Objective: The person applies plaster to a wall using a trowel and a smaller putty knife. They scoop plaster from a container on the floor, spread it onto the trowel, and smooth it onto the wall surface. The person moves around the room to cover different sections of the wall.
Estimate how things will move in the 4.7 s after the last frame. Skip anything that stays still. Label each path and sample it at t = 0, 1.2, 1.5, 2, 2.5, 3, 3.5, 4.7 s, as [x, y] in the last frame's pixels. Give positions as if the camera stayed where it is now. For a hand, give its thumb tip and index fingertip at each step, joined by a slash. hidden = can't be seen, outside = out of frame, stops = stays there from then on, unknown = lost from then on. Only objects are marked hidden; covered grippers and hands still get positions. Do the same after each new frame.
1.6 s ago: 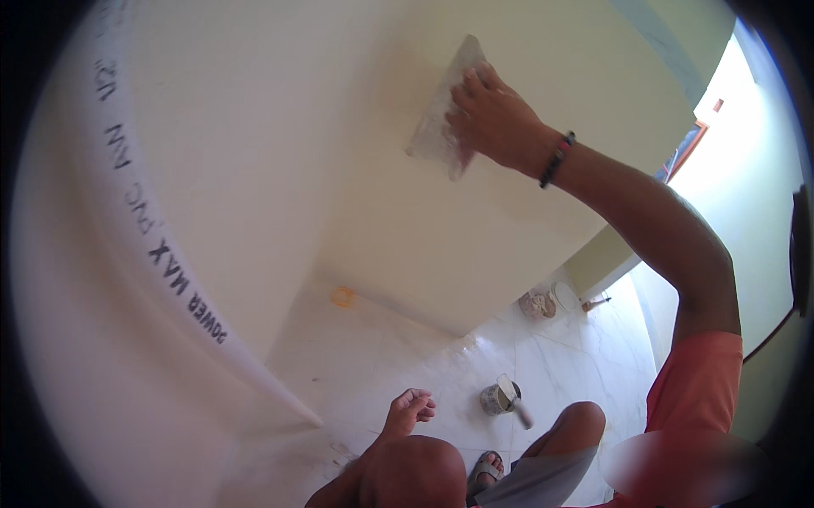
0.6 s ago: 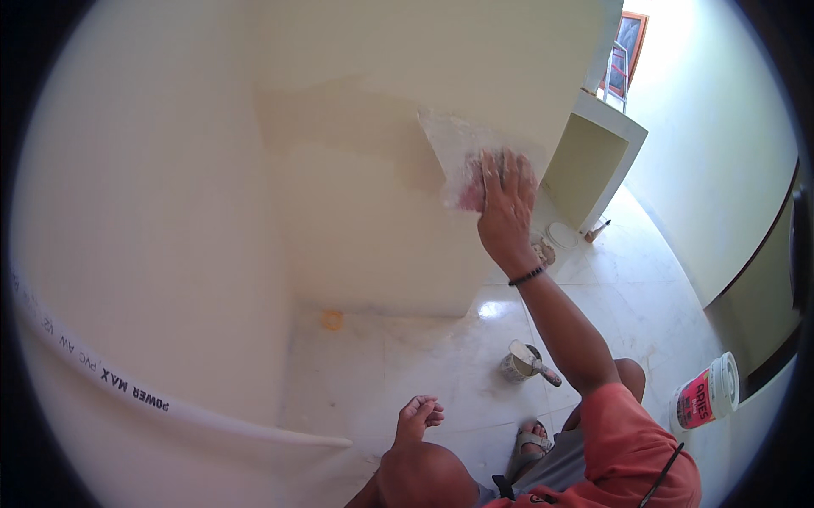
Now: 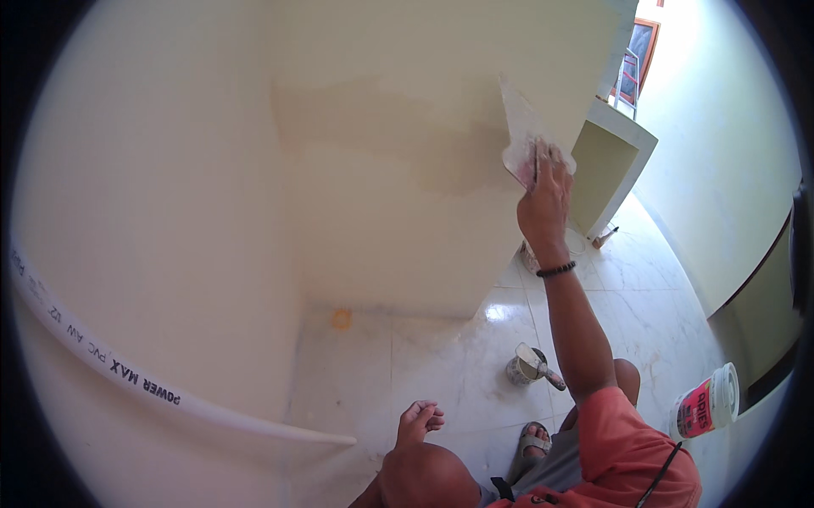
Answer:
wide plastic plastering trowel: [527, 137] [456, 136] [415, 241] [451, 128] [395, 211] [419, 252] [536, 163] [531, 153]
right hand: [526, 182]/[535, 145] [458, 177]/[466, 140] [443, 267]/[433, 235] [455, 183]/[459, 130] [421, 242]/[407, 205] [442, 279]/[428, 247] [527, 208]/[538, 170] [509, 197]/[535, 166]

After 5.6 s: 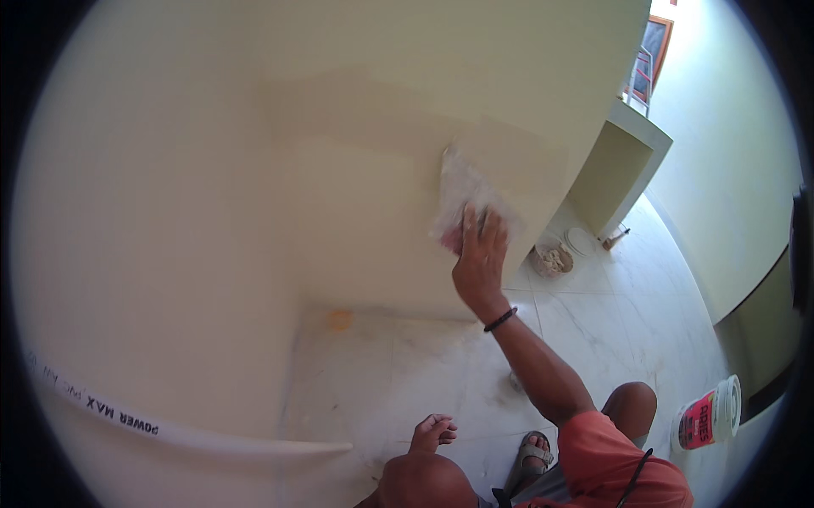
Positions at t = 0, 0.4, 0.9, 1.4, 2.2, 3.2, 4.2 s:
wide plastic plastering trowel: [467, 203] [455, 111] [402, 257] [526, 305] [579, 375] [559, 380] [539, 382]
left hand: [445, 420]/[449, 420] [443, 420]/[447, 418] [430, 425]/[435, 422] [418, 434]/[422, 431] [500, 399]/[490, 392] [512, 399]/[497, 395] [510, 391]/[504, 390]
right hand: [474, 244]/[474, 205] [477, 166]/[467, 116] [460, 291]/[419, 259] [564, 317]/[551, 312] [594, 382]/[584, 378] [575, 385]/[564, 382] [549, 389]/[540, 389]

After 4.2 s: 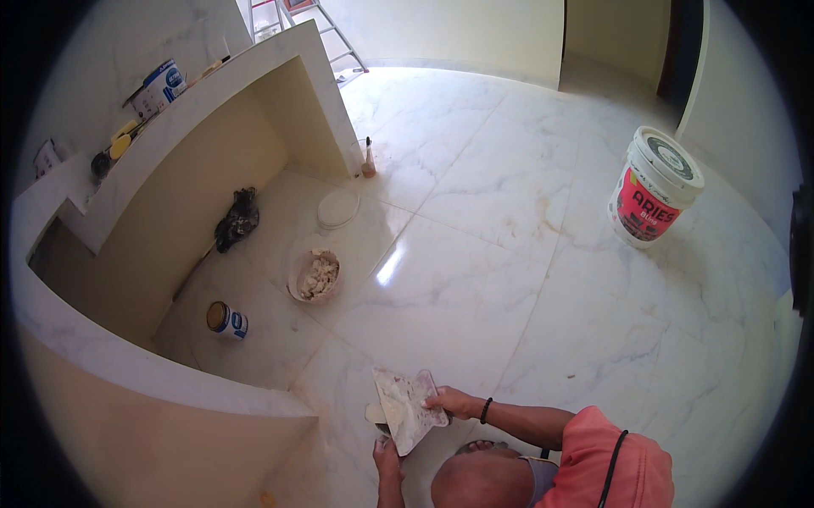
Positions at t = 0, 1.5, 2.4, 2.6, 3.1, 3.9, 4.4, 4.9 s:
wide plastic plastering trowel: [407, 406] [475, 160] outside outside outside outside outside outside
small putty knife with dark handle: [378, 415] [290, 35] hidden hidden outside outside outside outside
small plaster cup with handle: [387, 428] [500, 493] hidden hidden outside outside outside outside
left hand: [393, 436]/[392, 433] [354, 507]/[399, 498] unknown
right hand: [423, 405]/[419, 405] [556, 161]/[514, 180] outside outside outside outside stops

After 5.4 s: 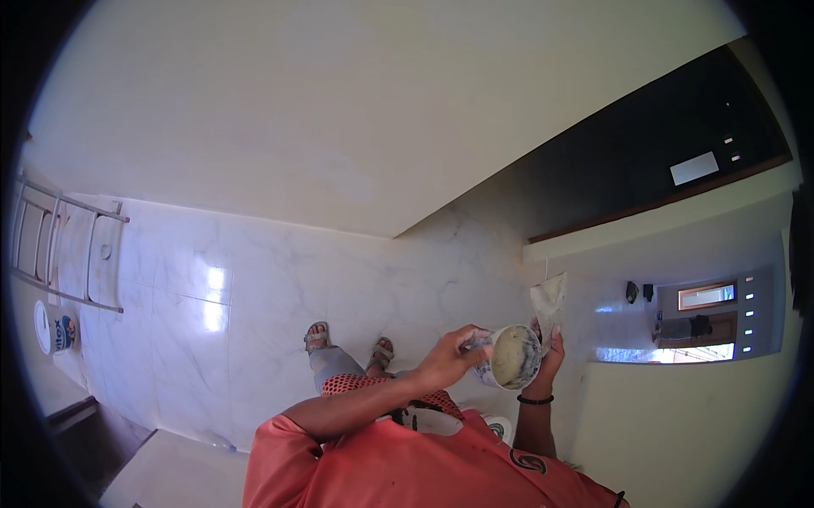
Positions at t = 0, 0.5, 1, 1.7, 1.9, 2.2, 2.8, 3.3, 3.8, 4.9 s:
wide plastic plastering trowel: [548, 305] [540, 298] [485, 265] [485, 247] [490, 246] [489, 249] [494, 253] [495, 259] [485, 264] [478, 261]
small putty knife with dark handle: [547, 271] [542, 267] [489, 242] [492, 227] [494, 226] [494, 227] [500, 229] [498, 236] [486, 243] [483, 240]
small plaster cup with handle: [511, 357] [503, 340] [440, 288] [420, 266] [420, 264] [415, 265] [413, 270] [414, 283] [418, 275] [438, 285]
left hand: [489, 350]/[489, 340] [491, 339]/[483, 315] [431, 288]/[419, 278] [413, 262]/[410, 261] [412, 261]/[409, 259] [408, 263]/[404, 261] [408, 269]/[402, 265] [409, 282]/[403, 276] [410, 275]/[405, 268] [465, 282]/[466, 277]
right hand: [559, 325]/[544, 315] [548, 320]/[535, 308] [492, 281]/[488, 276] [488, 262]/[491, 253] [491, 263]/[494, 252] [492, 265]/[494, 255] [497, 267]/[499, 259] [498, 272]/[499, 265] [490, 276]/[491, 268] [482, 274]/[482, 266]

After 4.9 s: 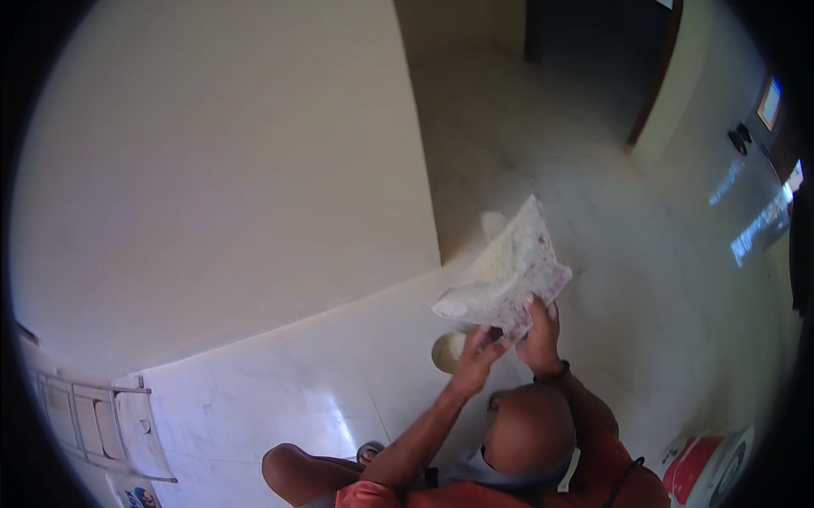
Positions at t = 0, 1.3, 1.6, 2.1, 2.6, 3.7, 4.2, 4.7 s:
wide plastic plastering trowel: [509, 276] [481, 261] [502, 261] [496, 252] [479, 255] [489, 269] [522, 204] [533, 206]
small putty knife with dark handle: [493, 227] [581, 228] [581, 229] [559, 185] [571, 241] [552, 194] [504, 149] [506, 132]
left hand: [502, 336]/[504, 321] [455, 284]/[460, 276] [474, 287]/[483, 277] [468, 280]/[473, 273] [457, 279]/[466, 269] [438, 271]/[453, 267] [508, 254]/[509, 236] [519, 261]/[521, 251]
right hand: [532, 299]/[526, 281] [619, 245]/[605, 218] [624, 246]/[607, 219] [614, 222]/[592, 191] [610, 258]/[594, 231] [588, 180]/[566, 170] [539, 251]/[534, 223] [572, 224]/[546, 194]

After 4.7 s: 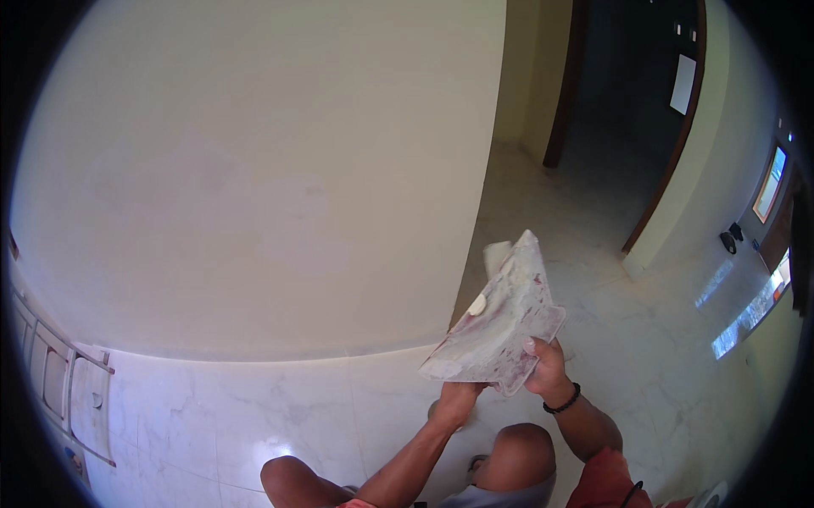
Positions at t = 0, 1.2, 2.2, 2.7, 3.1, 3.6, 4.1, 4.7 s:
wide plastic plastering trowel: [504, 324] [503, 202] [544, 199] [511, 200] [472, 144] [448, 77] [463, 231] [495, 117]
small putty knife with dark handle: [497, 260] [360, 328] [353, 325] [350, 324] [354, 325] stops
left hand: [485, 362]/[488, 354] [397, 341]/[404, 342] [391, 334]/[395, 331] [386, 335]/[391, 335] [389, 339]/[394, 338] [394, 337]/[399, 336] stops
right hand: [530, 343]/[517, 315] [491, 227]/[505, 209] [557, 233]/[562, 189] [524, 226]/[490, 201] [496, 176]/[457, 162] [472, 126]/[448, 82] [478, 267]/[443, 244] [530, 151]/[493, 140]

